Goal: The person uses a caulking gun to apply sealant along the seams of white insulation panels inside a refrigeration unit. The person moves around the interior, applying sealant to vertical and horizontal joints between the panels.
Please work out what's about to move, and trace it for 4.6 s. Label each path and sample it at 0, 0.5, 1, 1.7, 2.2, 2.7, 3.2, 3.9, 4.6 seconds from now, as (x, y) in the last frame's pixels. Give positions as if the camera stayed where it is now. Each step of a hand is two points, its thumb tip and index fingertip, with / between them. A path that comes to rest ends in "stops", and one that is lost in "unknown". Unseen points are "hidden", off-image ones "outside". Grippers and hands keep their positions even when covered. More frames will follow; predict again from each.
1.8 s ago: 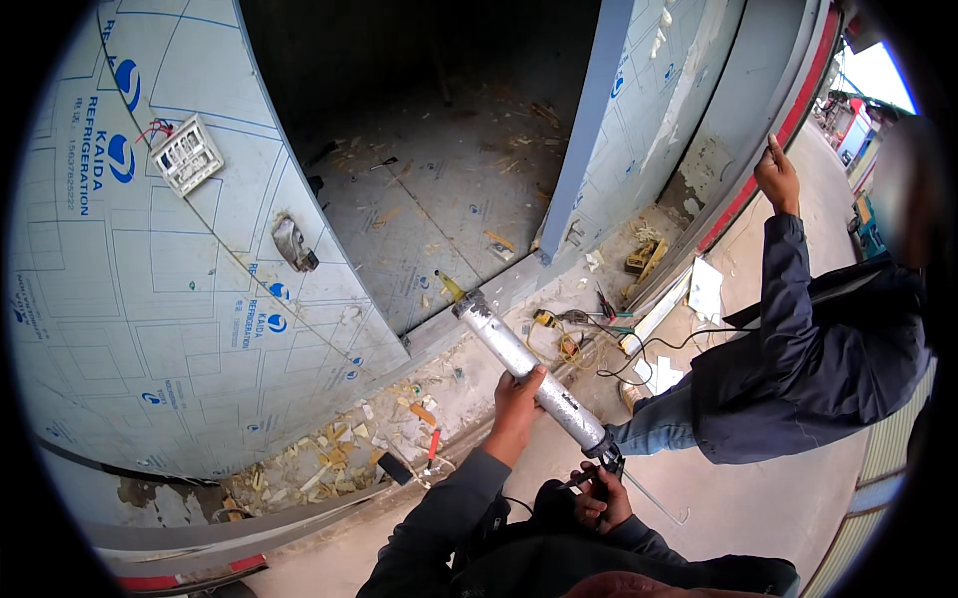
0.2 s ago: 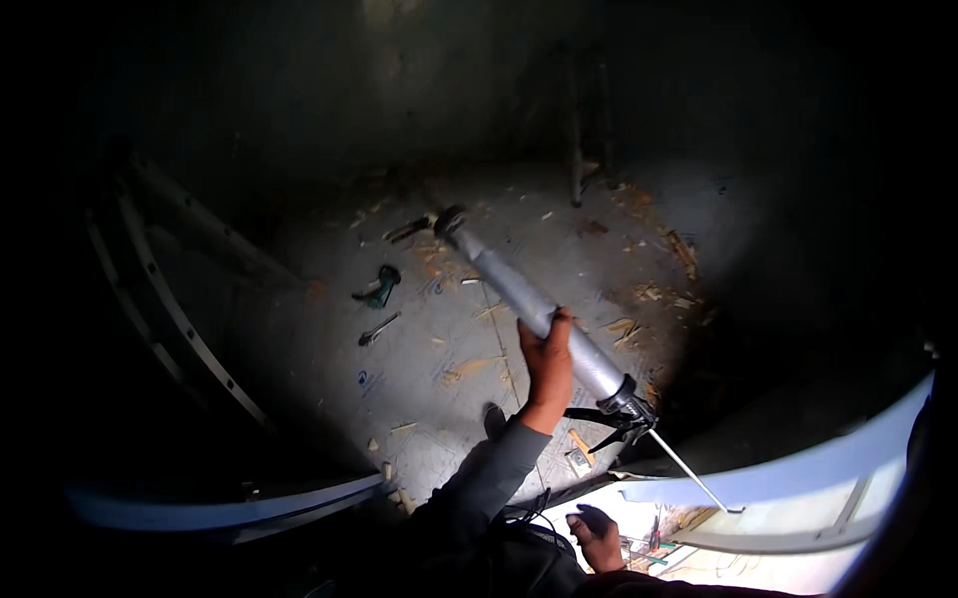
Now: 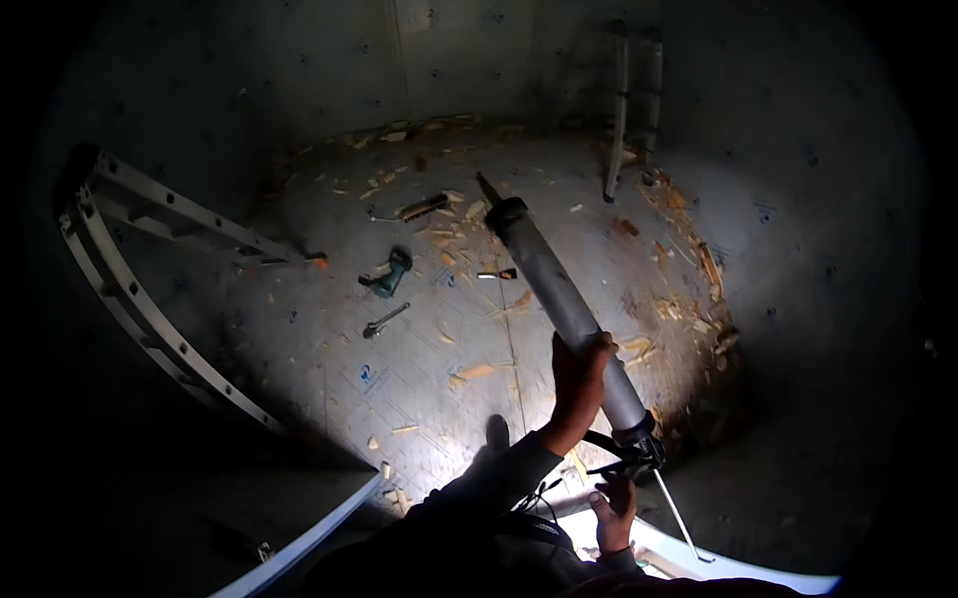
silver caulking gun: (572, 320) (543, 137) (454, 37) (400, 16) (399, 33) outside outside stops
left hand: (606, 336)/(590, 330) (561, 124)/(549, 132) (460, 28)/(457, 36) (401, 8)/(405, 17) (401, 26)/(406, 35) outside outside stops
right hand: (590, 497)/(616, 471) (589, 262)/(577, 254) (501, 93)/(487, 99) (425, 41)/(420, 46) (405, 48)/(403, 53) (395, 14)/(400, 17) outside stops

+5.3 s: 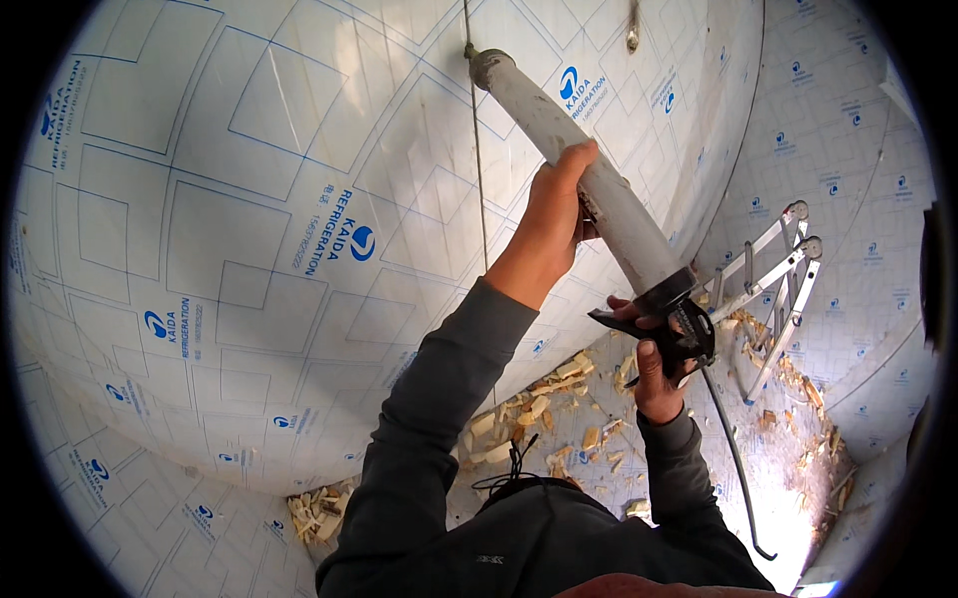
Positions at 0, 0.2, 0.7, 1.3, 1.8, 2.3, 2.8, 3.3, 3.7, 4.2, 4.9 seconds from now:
silver caulking gun: (581, 169) (578, 182) (551, 177) (526, 198) (518, 226) (517, 251) (514, 257) (516, 266) (510, 281) (508, 279) (511, 291)
left hand: (589, 146)/(599, 159) (576, 145)/(581, 164) (538, 126)/(535, 146) (534, 155)/(512, 171) (531, 187)/(514, 202) (533, 215)/(515, 227) (530, 225)/(514, 237) (533, 236)/(517, 247) (534, 254)/(515, 262) (534, 252)/(511, 259) (530, 268)/(511, 272)
right hand: (641, 344)/(642, 320) (620, 348)/(614, 337) (580, 342)/(591, 341) (546, 345)/(559, 340) (541, 365)/(542, 352) (544, 372)/(539, 369) (538, 378)/(538, 365) (538, 380)/(537, 376) (526, 404)/(529, 391) (534, 382)/(523, 387) (528, 396)/(526, 382)

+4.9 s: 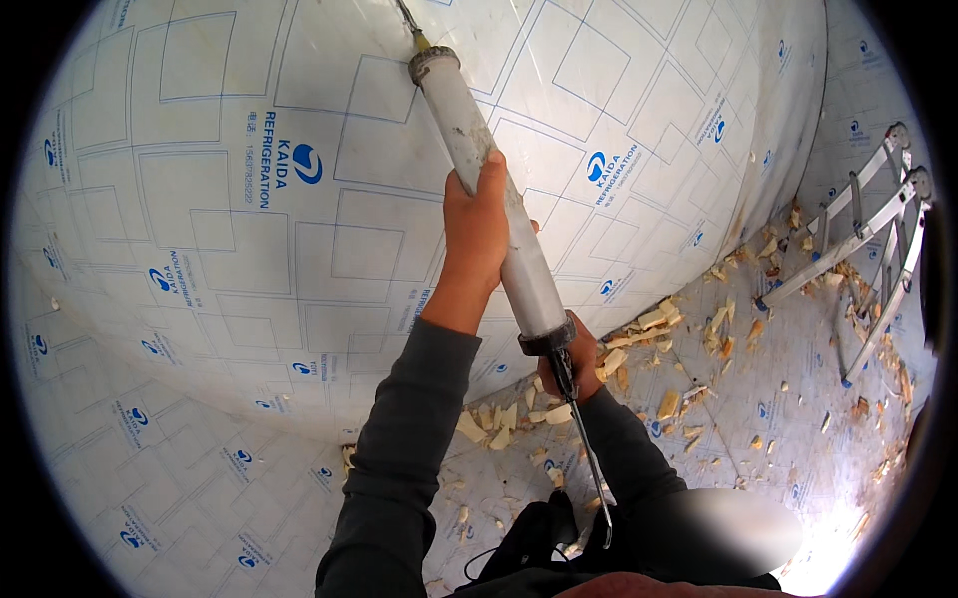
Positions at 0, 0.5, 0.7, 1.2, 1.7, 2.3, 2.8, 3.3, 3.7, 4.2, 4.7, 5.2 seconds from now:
silver caulking gun: (495, 194) (503, 204) (508, 203) (519, 224) (528, 236) (529, 247) (536, 270) (538, 276) (543, 284) (547, 288) (551, 294) (553, 303)
left hand: (497, 152)/(494, 168) (508, 168)/(497, 173) (515, 170)/(498, 170) (524, 191)/(509, 181) (525, 196)/(507, 189) (531, 217)/(516, 206) (539, 242)/(529, 231) (544, 253)/(533, 245) (550, 266)/(536, 255) (553, 268)/(536, 256) (561, 275)/(539, 263) (565, 286)/(543, 275)
right hand: (540, 351)/(538, 330) (545, 342)/(542, 326) (548, 339)/(545, 321) (553, 334)/(550, 325) (555, 333)/(560, 336) (553, 339)/(560, 341) (561, 352)/(563, 349) (561, 357)/(559, 346) (566, 363)/(562, 352) (568, 366)/(565, 360) (573, 367)/(571, 363) (575, 374)/(573, 370)

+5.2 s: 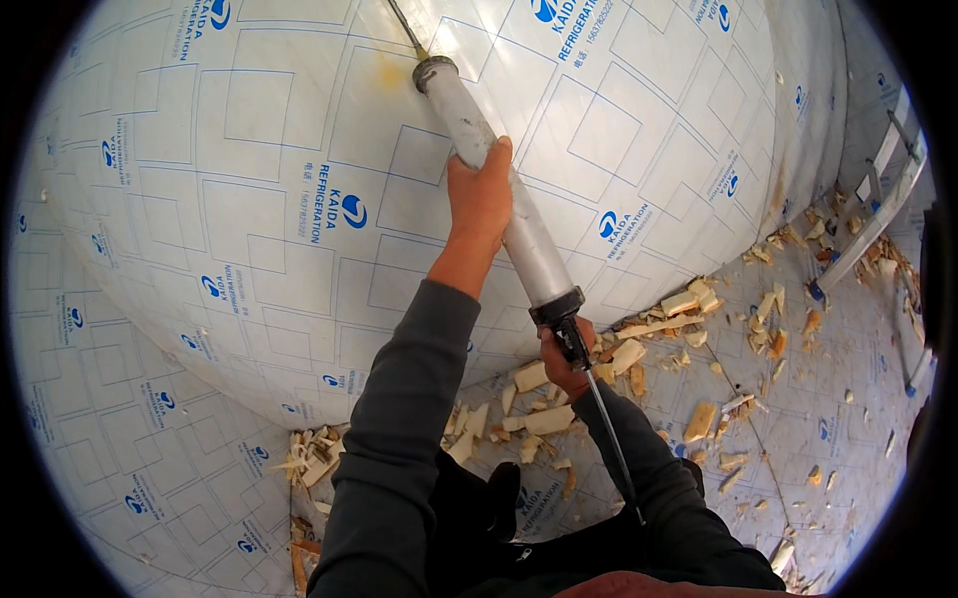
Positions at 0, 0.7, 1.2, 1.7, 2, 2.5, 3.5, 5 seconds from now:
silver caulking gun: (498, 185) (518, 208) (525, 222) (533, 238) (541, 242) (556, 248) (542, 282) (542, 311)
left hand: (506, 142)/(487, 152) (529, 165)/(512, 170) (534, 181)/(520, 189) (542, 201)/(529, 207) (550, 205)/(537, 209) (561, 220)/(549, 223) (558, 249)/(542, 249) (559, 282)/(548, 287)
right hand: (545, 328)/(541, 319) (552, 348)/(553, 353) (565, 360)/(561, 351) (566, 376)/(563, 376) (571, 382)/(573, 376) (589, 390)/(586, 381) (579, 400)/(575, 392) (577, 412)/(572, 402)

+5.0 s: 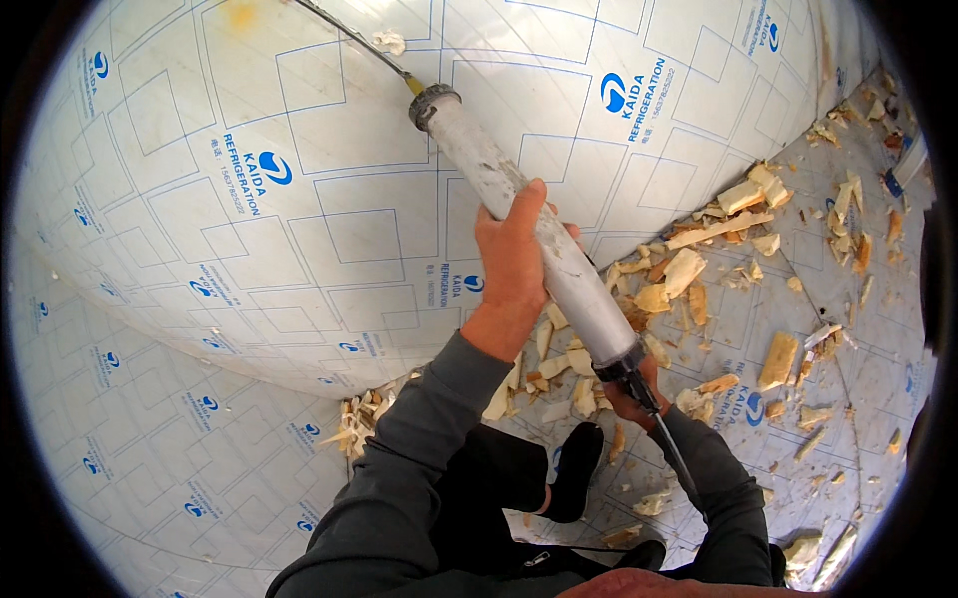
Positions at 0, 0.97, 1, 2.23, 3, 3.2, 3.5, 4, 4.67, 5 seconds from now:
silver caulking gun: (531, 229) (556, 261) (557, 262) (574, 298) (582, 312) (582, 310) (592, 320) (597, 327) (601, 338) (602, 337)
left hand: (535, 182)/(532, 192) (570, 221)/(560, 230) (570, 223)/(562, 232) (590, 262)/(592, 278) (598, 277)/(601, 293) (596, 279)/(599, 295) (601, 286)/(605, 302) (608, 294)/(611, 309) (611, 302)/(617, 320) (617, 312)/(613, 326)
right hand: (609, 367)/(600, 354) (620, 389)/(610, 379) (621, 390)/(611, 380) (627, 413)/(620, 406) (622, 429)/(622, 416) (623, 426)/(625, 407) (627, 434)/(630, 414) (631, 440)/(634, 423) (639, 455)/(638, 436) (589, 478)/(581, 472)

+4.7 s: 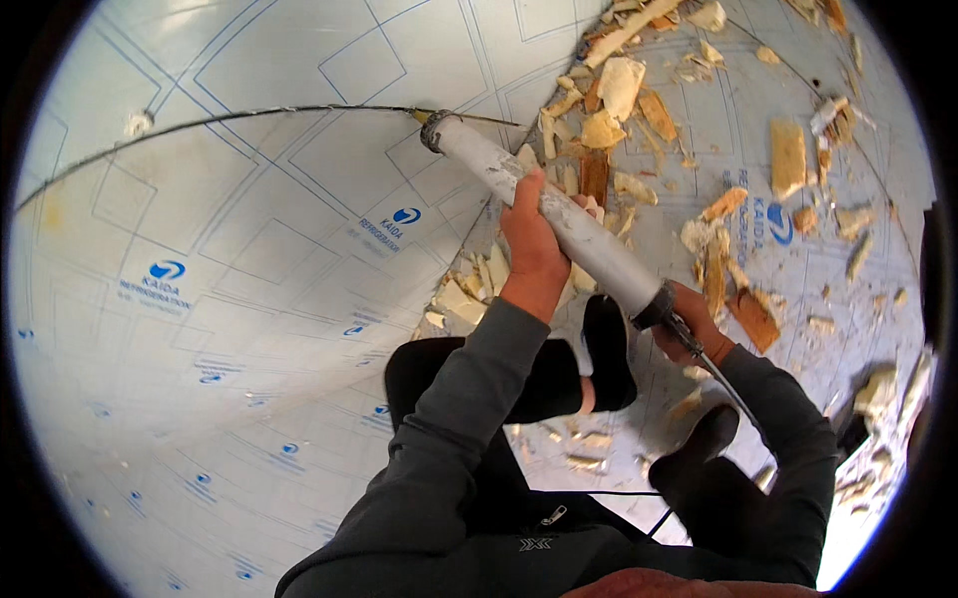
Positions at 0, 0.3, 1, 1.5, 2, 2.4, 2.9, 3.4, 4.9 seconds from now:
silver caulking gun: (546, 214) (532, 224) (507, 227) (495, 213) (485, 218) (479, 221) (478, 227) (468, 230) (422, 255)
left hand: (532, 171)/(555, 186) (537, 184)/(551, 197) (541, 218)/(547, 226) (530, 201)/(536, 214) (523, 206)/(528, 216) (515, 210)/(518, 221) (513, 204)/(517, 218) (506, 208)/(512, 220) (458, 226)/(463, 237)
right hand: (658, 325)/(647, 305) (585, 401)/(577, 392) (457, 340)/(436, 324) (437, 316)/(419, 299) (416, 316)/(401, 309) (403, 322)/(390, 315) (404, 327)/(387, 322) (387, 332)/(378, 316) (345, 381)/(327, 381)

